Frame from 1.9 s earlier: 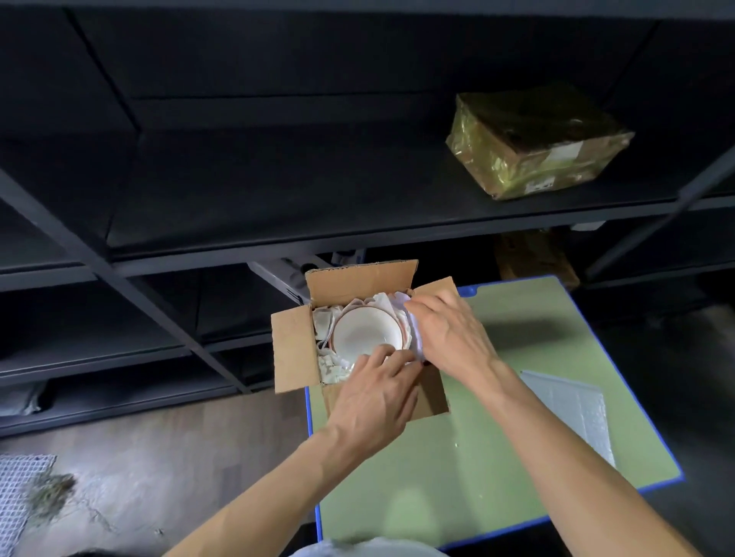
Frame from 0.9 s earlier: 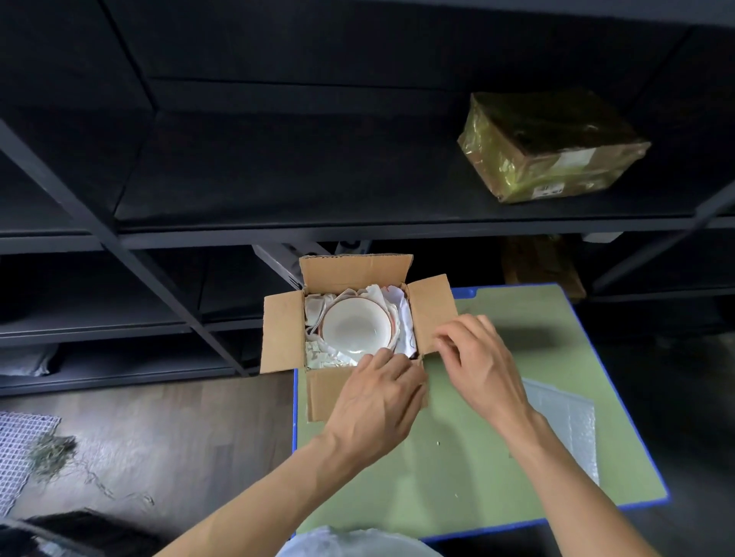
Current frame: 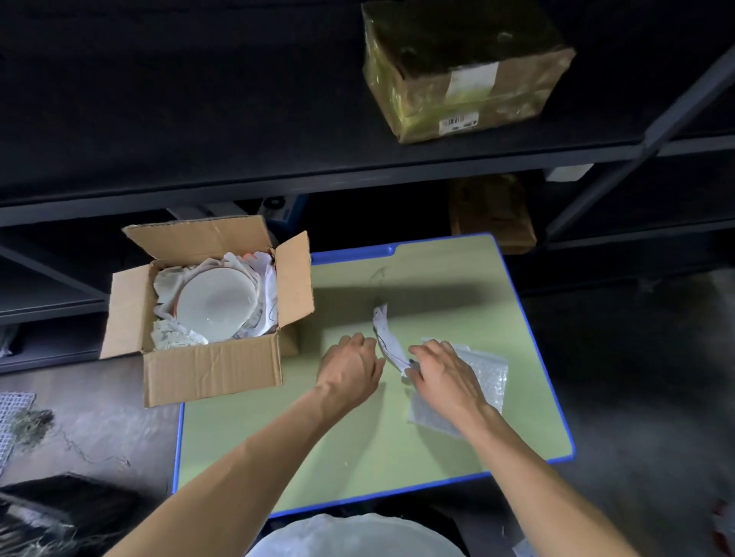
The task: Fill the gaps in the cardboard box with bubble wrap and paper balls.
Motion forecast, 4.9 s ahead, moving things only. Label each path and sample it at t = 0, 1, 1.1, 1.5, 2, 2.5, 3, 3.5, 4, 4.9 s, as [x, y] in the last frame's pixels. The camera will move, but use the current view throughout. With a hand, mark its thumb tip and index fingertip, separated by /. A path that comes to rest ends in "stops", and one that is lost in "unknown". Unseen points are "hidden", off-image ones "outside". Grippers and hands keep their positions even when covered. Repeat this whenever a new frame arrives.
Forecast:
crumpled white paper strip: [390, 342] [380, 330] [376, 335] [298, 331] [150, 297] [116, 294] [124, 296] [124, 284] [130, 286] [119, 296]
left hand: [379, 354]/[368, 354] [356, 354]/[347, 359] [353, 357]/[343, 363] [275, 341]/[271, 329] [133, 331]/[119, 344] [110, 319]/[95, 323] [124, 322]/[105, 330] [127, 307]/[106, 315] [136, 308]/[120, 305] [118, 327]/[101, 326]
right hand: [411, 366]/[413, 353] [397, 339]/[397, 299] [386, 338]/[383, 296] [315, 330]/[306, 314] [206, 294]/[195, 268] [219, 306]/[201, 275] [249, 303]/[242, 282] [217, 288]/[206, 270] [192, 295]/[175, 281] [161, 321]/[169, 310]

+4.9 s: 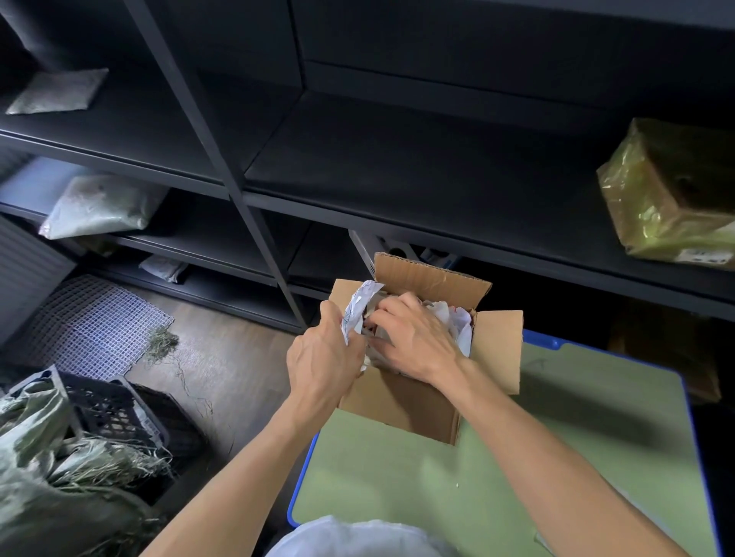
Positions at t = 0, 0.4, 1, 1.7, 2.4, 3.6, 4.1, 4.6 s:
crumpled white paper strip: [359, 308] [382, 308] [371, 324] [370, 324] [370, 331] [373, 329] [375, 312] [375, 318]
left hand: [344, 331]/[335, 324] [366, 321]/[363, 307] [361, 361]/[358, 364] [356, 352]/[361, 349] [364, 317]/[364, 316] [362, 326]/[367, 305] [366, 333]/[365, 324] [364, 335]/[368, 320]
right hand: [370, 337]/[373, 328] [394, 327]/[387, 317] [388, 322]/[376, 304] [367, 335]/[373, 295] [364, 345]/[374, 292] [384, 348]/[375, 297] [401, 352]/[381, 305] [436, 370]/[434, 335]

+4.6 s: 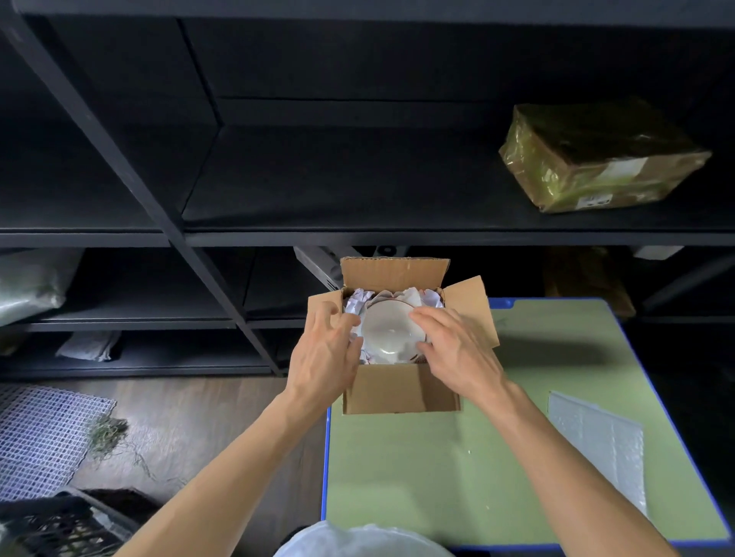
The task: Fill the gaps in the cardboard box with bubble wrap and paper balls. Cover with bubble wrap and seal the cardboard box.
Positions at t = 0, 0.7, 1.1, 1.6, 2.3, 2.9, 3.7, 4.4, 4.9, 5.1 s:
bubble wrap sheet: [598, 448] [598, 448] [598, 448] [597, 446] [583, 427] [483, 369] [396, 329] [390, 329] [395, 323] [396, 321]
left hand: [353, 337]/[352, 323] [469, 370]/[462, 380] [565, 435]/[561, 429] [577, 476]/[575, 444] [553, 406]/[539, 378] [438, 359]/[431, 374] [355, 325]/[362, 299] [362, 336]/[352, 325] [370, 356]/[359, 325] [362, 349]/[358, 338]
right hand: [425, 349]/[414, 319] [492, 356]/[490, 361] [591, 432]/[585, 415] [625, 487]/[644, 462] [644, 439]/[605, 405] [518, 342]/[505, 312] [437, 327]/[421, 308] [436, 327]/[425, 298] [435, 355]/[434, 339] [436, 355]/[431, 359]

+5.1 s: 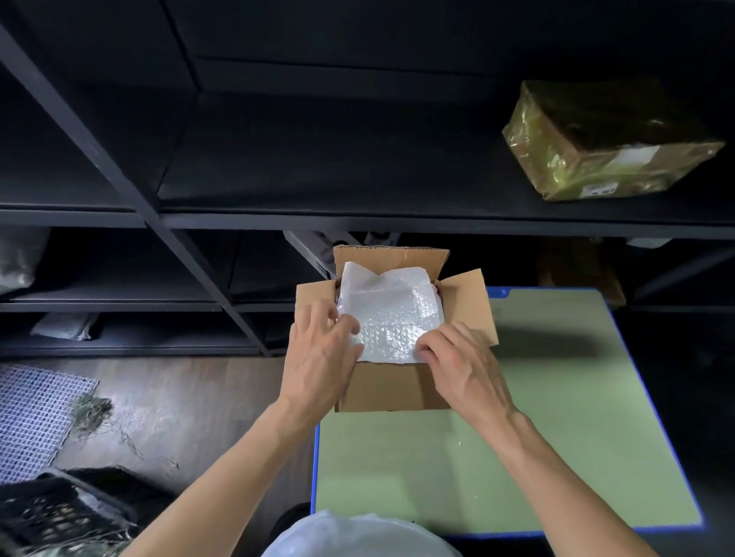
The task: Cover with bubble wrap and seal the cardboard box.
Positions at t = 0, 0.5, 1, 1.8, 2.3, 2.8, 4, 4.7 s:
left hand: [355, 345]/[351, 333] [365, 362]/[360, 367] [366, 371]/[355, 377] [371, 341]/[362, 297] [373, 345]/[363, 281] [375, 346]/[359, 284] [353, 353]/[359, 286] [351, 351]/[359, 293]
right hand: [432, 351]/[426, 356] [423, 374]/[420, 365] [410, 377]/[407, 371] [421, 340]/[404, 288] [419, 328]/[399, 310] [406, 340]/[405, 288] [411, 348]/[406, 282] [413, 345]/[412, 282]

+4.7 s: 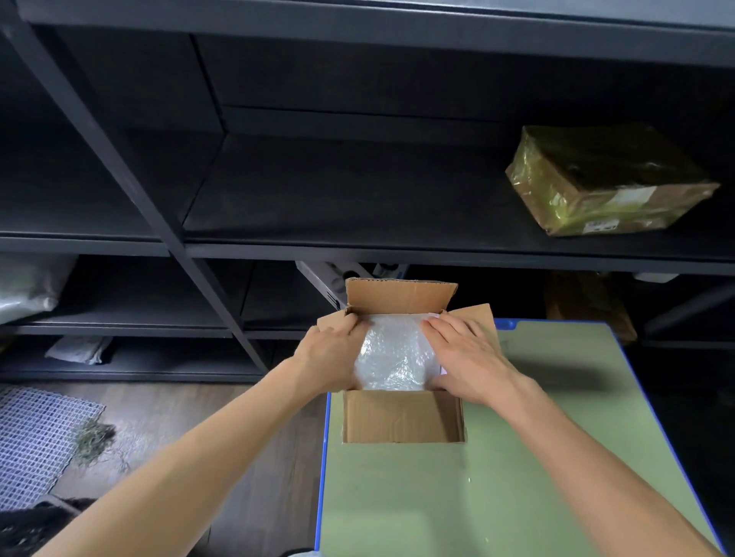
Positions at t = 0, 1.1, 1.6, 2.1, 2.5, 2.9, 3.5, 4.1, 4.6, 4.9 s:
bubble wrap sheet: [396, 351] [411, 360] stops
left hand: [360, 379]/[369, 322] [377, 409]/[384, 377] [436, 417]/[424, 399] [438, 413]/[432, 391] [435, 413]/[436, 407] [410, 405]/[417, 393] [338, 363]/[315, 344] [425, 371]/[421, 351] [420, 379]/[417, 358] [424, 401]/[422, 373]
right hand: [422, 374]/[421, 312] [449, 401]/[446, 382] [450, 411]/[449, 400] [487, 382]/[483, 359] [448, 375]/[437, 343] [431, 381]/[416, 362] [424, 380]/[415, 365] [436, 380]/[424, 364] [437, 301]/[433, 268] [425, 348]/[416, 330]

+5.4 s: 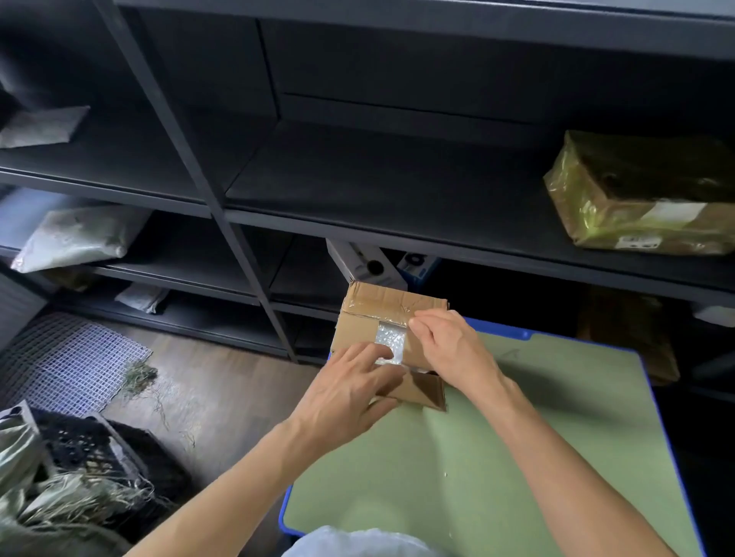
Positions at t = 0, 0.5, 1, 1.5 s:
left hand: [398, 397]/[395, 379] [383, 329]/[377, 314] [384, 329]/[378, 306] [390, 308]/[379, 308]
right hand: [416, 321]/[411, 329] [418, 340]/[412, 321] [397, 358]/[416, 318] [397, 358]/[419, 325]

